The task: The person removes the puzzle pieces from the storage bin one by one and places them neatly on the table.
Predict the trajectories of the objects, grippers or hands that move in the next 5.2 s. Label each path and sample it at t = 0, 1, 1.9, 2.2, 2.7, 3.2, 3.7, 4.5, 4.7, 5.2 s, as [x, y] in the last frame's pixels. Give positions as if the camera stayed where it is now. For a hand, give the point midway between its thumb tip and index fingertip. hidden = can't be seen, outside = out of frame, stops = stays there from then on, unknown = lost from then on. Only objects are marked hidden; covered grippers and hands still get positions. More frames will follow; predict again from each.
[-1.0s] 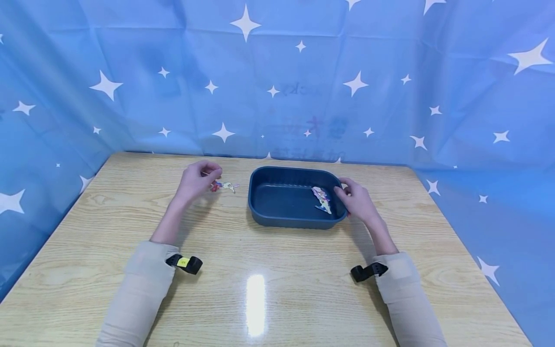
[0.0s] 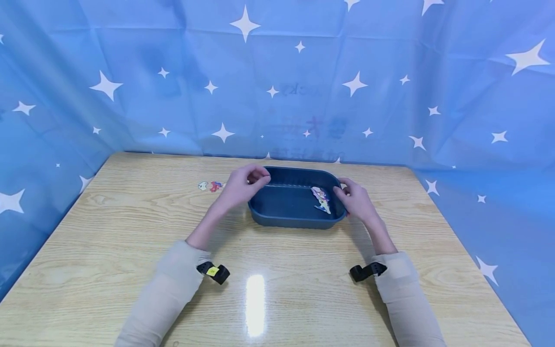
purple fish-tail puzzle piece: [319, 194] [319, 194] hidden hidden hidden hidden hidden [321, 192] [318, 185] [293, 177]
left hand: [276, 178] [320, 194] [332, 205] [328, 209] [330, 209] [331, 208] [324, 203] [326, 196] [324, 191] [301, 178]

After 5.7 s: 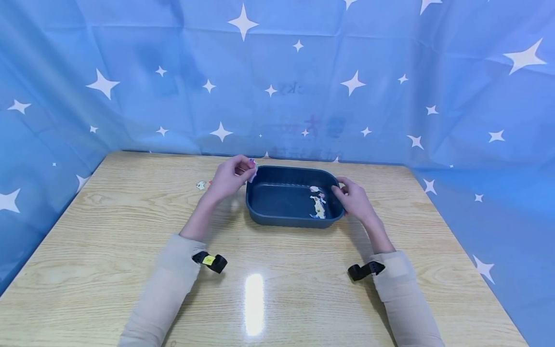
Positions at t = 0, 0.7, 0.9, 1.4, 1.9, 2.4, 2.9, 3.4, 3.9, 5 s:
purple fish-tail puzzle piece: [252, 170] [212, 169] [200, 170] [189, 178] [191, 183] stops
left hand: [262, 170] [219, 173] [207, 176] [194, 184] [193, 184] [203, 176] [225, 173] [256, 176] [290, 186] [325, 193]

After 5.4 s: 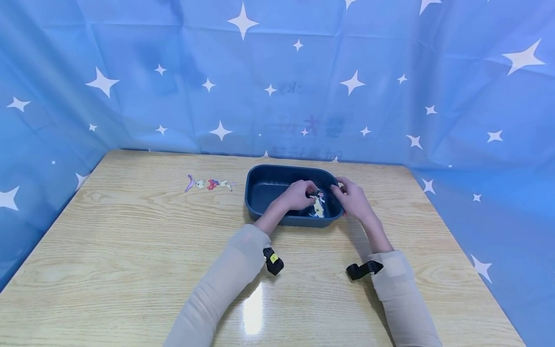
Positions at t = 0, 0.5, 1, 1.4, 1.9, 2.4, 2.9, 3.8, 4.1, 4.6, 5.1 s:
large yellow and blue fish puzzle piece: [317, 206] [317, 207] [318, 206] [312, 196] [289, 188] [262, 185] [235, 192] [228, 209] stops
left hand: [323, 196] [322, 201] [324, 198] [315, 184] [299, 170] [274, 164] [245, 173] [237, 192] [236, 195] [235, 190] [250, 179]

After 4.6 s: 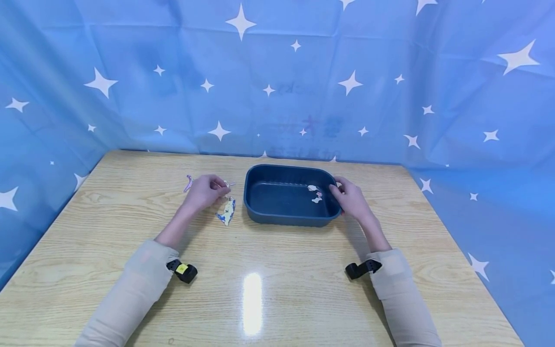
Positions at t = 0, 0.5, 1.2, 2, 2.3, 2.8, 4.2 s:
left hand: [234, 189] [249, 178] [287, 180] [317, 190] [324, 194] [325, 196] [332, 205]

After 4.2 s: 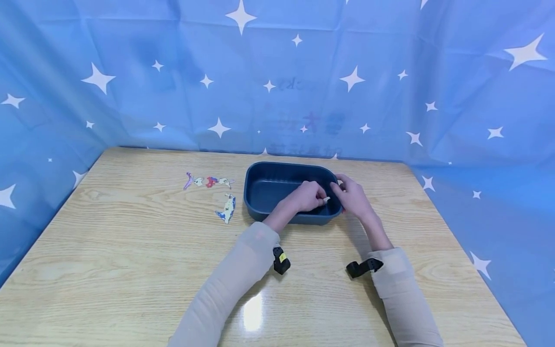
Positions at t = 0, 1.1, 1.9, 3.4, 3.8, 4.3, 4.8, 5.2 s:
small pink and purple puzzle piece: [326, 200] [312, 195] [282, 186] [217, 197] [219, 201] stops
left hand: [333, 203] [318, 195] [287, 185] [223, 196] [225, 198] [225, 191] [242, 179] [265, 179]

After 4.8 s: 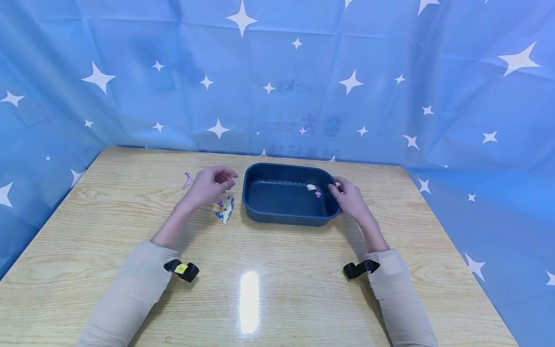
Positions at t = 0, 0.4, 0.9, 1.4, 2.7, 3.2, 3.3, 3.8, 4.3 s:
left hand: [241, 180] [264, 180] [284, 181] [300, 183] [325, 194] [325, 200] stops

